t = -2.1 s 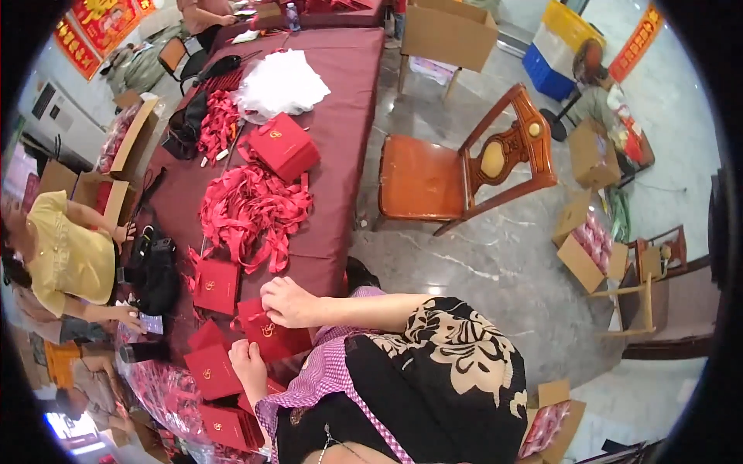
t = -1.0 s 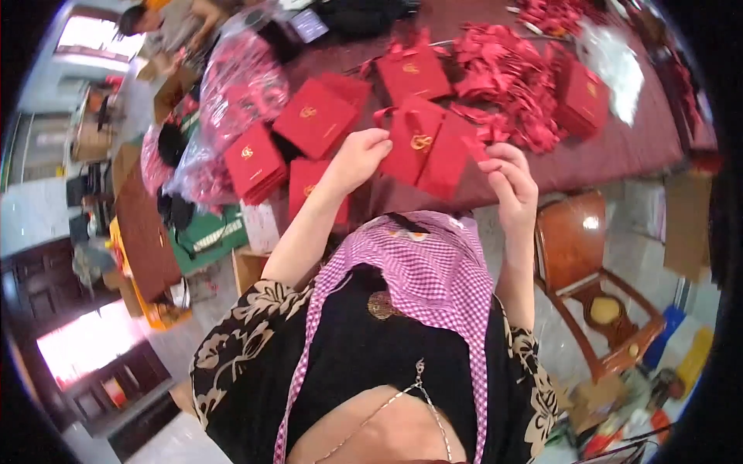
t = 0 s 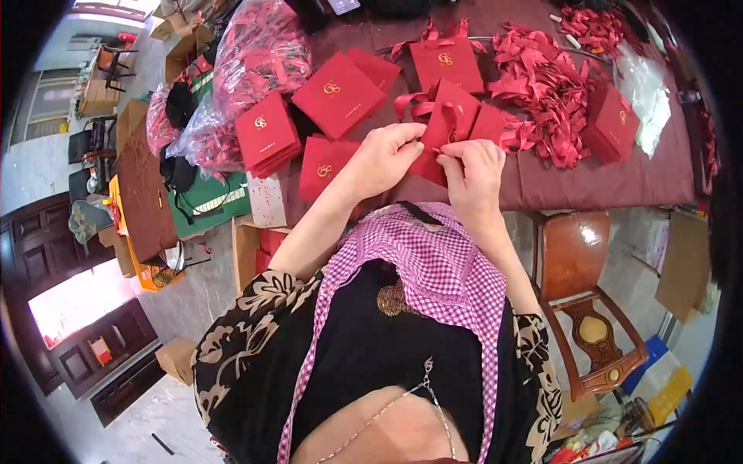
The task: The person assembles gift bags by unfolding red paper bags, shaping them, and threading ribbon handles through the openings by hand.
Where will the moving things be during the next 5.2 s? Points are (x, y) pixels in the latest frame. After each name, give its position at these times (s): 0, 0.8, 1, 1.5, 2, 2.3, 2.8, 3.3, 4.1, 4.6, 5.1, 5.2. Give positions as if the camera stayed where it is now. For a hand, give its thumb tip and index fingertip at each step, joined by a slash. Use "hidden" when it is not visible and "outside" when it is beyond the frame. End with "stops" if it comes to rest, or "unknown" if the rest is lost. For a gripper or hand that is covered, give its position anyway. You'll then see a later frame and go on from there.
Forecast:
red paper gift bag with gold logo: (455, 128) (460, 133) (460, 130) (477, 145) (500, 161) (503, 167) (505, 210) (505, 225) (497, 215) (489, 202) (471, 158) (462, 151)
red satin ribbon handle: (454, 119) (457, 127) (458, 124) (470, 142) (498, 163) (500, 170) (566, 243) (516, 231) (510, 220) (503, 197) (483, 142) (470, 132)
left hand: (419, 146)/(422, 131) (421, 154)/(430, 139) (424, 153)/(430, 137) (434, 164)/(440, 153) (459, 173)/(466, 167) (459, 174)/(464, 165) (480, 187)/(485, 183) (483, 197)/(489, 196) (474, 188)/(481, 187) (464, 178)/(468, 166) (426, 156)/(430, 143) (413, 153)/(417, 140)
right hand: (445, 158)/(448, 153) (445, 169)/(449, 165) (443, 166)/(450, 162) (439, 174)/(449, 169) (461, 184)/(471, 182) (464, 187)/(472, 190) (569, 262)/(576, 259) (626, 425)/(619, 442) (625, 415)/(617, 429) (555, 405)/(552, 403) (536, 183)/(550, 163) (509, 168)/(527, 135)

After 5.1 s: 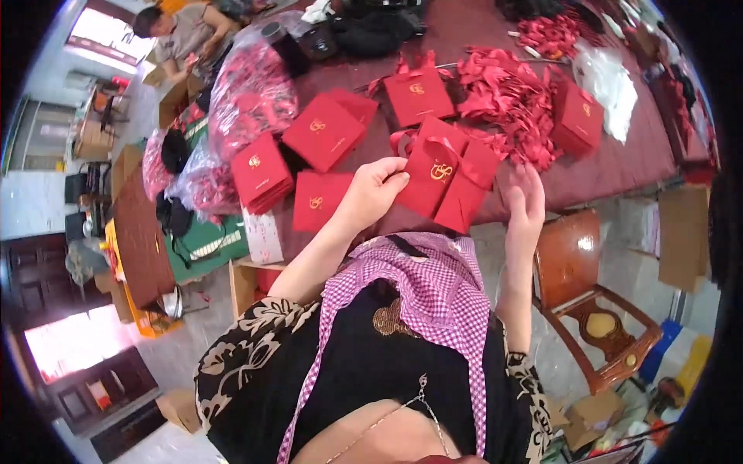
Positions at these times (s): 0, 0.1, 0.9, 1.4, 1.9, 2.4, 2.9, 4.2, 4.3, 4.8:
red paper gift bag with gold logo: (448, 175) (439, 170) (415, 167) (416, 162) (411, 145) (418, 158) (421, 163) (409, 201) (407, 202) (404, 190)
red satin ribbon handle: (457, 159) (444, 151) (436, 140) (417, 148) (413, 139) (419, 161) (424, 167) (416, 154) (414, 157) (429, 156)
left hand: (406, 178)/(410, 166) (394, 176)/(397, 165) (378, 177)/(382, 167) (382, 183)/(389, 168) (383, 178)/(387, 163) (387, 195)/(391, 183) (391, 197)/(396, 186) (398, 193)/(395, 180) (396, 191)/(393, 179) (381, 184)/(384, 178)
right hand: (513, 190)/(524, 169) (485, 180)/(498, 147) (502, 168)/(490, 161) (425, 192)/(425, 180) (402, 185)/(406, 178) (397, 206)/(406, 196) (404, 203)/(411, 198) (423, 187)/(425, 184) (420, 186)/(423, 183) (412, 181)/(414, 174)

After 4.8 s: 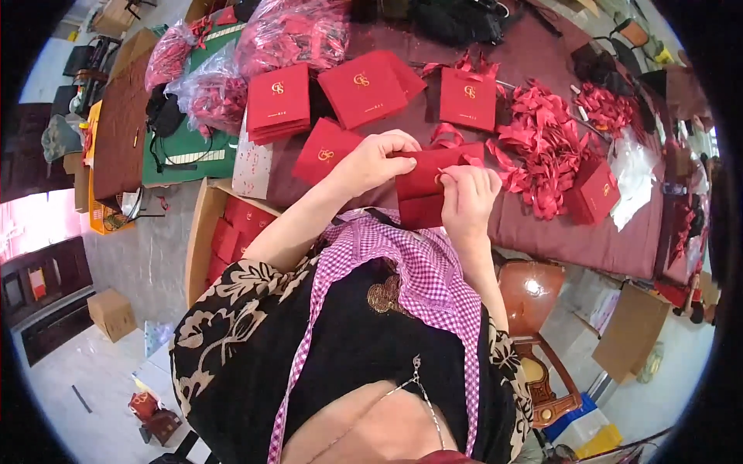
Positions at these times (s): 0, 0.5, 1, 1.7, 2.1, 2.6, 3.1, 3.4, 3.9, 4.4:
red paper gift bag with gold logo: (432, 181) (430, 182) (432, 175) (441, 165) (424, 174) (426, 175) (431, 165) (432, 165) (434, 163) (437, 162)
red satin ribbon handle: (470, 161) (473, 163) (463, 156) (464, 151) (441, 159) (441, 165) (444, 157) stops
right hand: (444, 177)/(450, 172) (435, 173)/(440, 173) (432, 174)/(438, 177) (440, 174)/(444, 173) (422, 179)/(423, 178) (417, 183)/(419, 180) (422, 177)/(425, 175) stops

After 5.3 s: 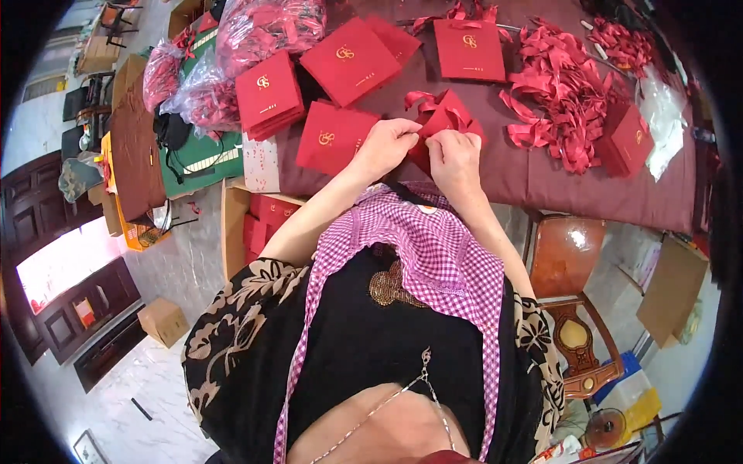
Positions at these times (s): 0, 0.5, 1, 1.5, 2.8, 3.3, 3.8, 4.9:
red paper gift bag with gold logo: (446, 125) (444, 124) (447, 126) (453, 125) (433, 154) (439, 158) (443, 154) (415, 150)
red satin ribbon handle: (456, 117) (458, 119) (460, 119) (468, 119) (423, 139) (447, 125) (439, 103) (427, 104)
left hand: (416, 137)/(422, 129) (418, 139)/(425, 130) (422, 139)/(426, 127) (426, 141)/(432, 129) (409, 112)/(416, 110) (387, 105)/(394, 106) (427, 143)/(426, 142) (409, 129)/(416, 115)
right hand: (430, 141)/(437, 143) (432, 144)/(437, 146) (434, 143)/(442, 140) (441, 146)/(445, 143) (450, 168)/(446, 163) (457, 148)/(455, 143) (441, 116)/(453, 111) (442, 106)/(434, 99)

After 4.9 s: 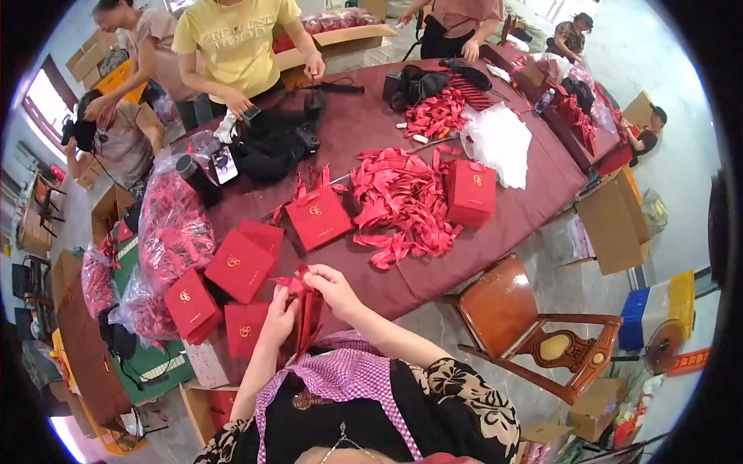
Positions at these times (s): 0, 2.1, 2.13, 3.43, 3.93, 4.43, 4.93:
red paper gift bag with gold logo: (306, 316) (295, 297) (291, 297) (305, 308) (334, 246) (327, 214) (330, 223)
red satin ribbon handle: (300, 278) (245, 283) (240, 285) (292, 284) (306, 225) (306, 191) (312, 198)
red satin ribbon: hidden (396, 249) (394, 249) (359, 261) stops
left hand: (297, 302)/(297, 290) (262, 292)/(264, 280) (260, 293)/(261, 280) (290, 295)/(290, 286) (302, 272)/(290, 253) (334, 231)/(317, 207) (322, 226)/(295, 212)
right hand: (308, 276)/(301, 274) (401, 230)/(403, 228) (403, 229)/(405, 227) (330, 308)/(332, 291) (357, 236)/(354, 225) (348, 205)/(345, 194) (350, 212)/(346, 202)

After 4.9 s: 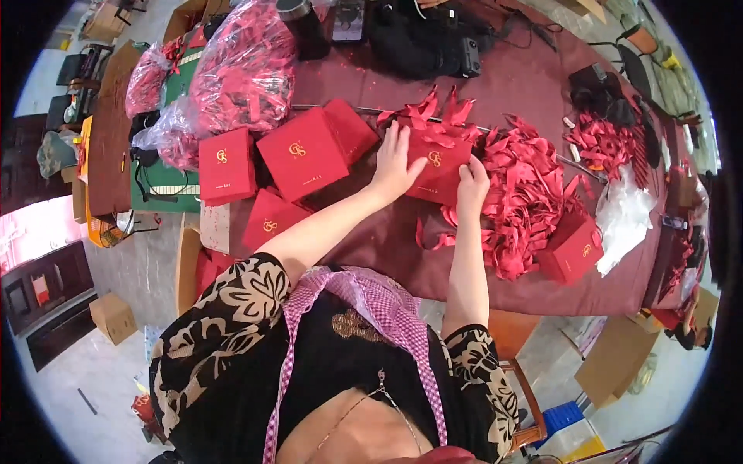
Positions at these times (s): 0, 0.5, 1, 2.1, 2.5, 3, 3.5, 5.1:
red paper gift bag with gold logo: (434, 166) (433, 159) (446, 155) (433, 158) stops
red paper gift bag with gold logo: (274, 223) (274, 223) (274, 223) (297, 217) (293, 221) (320, 230) (331, 255) (341, 264)
red satin ribbon: (437, 240) (437, 240) (437, 240) (410, 257) (419, 255) (416, 257) (331, 284) (381, 324)
left hand: (424, 161)/(406, 127) (418, 152)/(405, 120) (429, 155)/(411, 124) (277, 210)/(264, 202) (269, 215)/(261, 209) (289, 223)/(291, 209) (316, 235)/(314, 215) (335, 247)/(342, 246)
right hand: (461, 165)/(465, 152) (457, 158)/(470, 139) (464, 162)/(476, 151) (397, 253)/(400, 241) (414, 253)/(414, 243) (413, 239)/(415, 236) (337, 252)/(338, 252) (362, 284)/(366, 279)

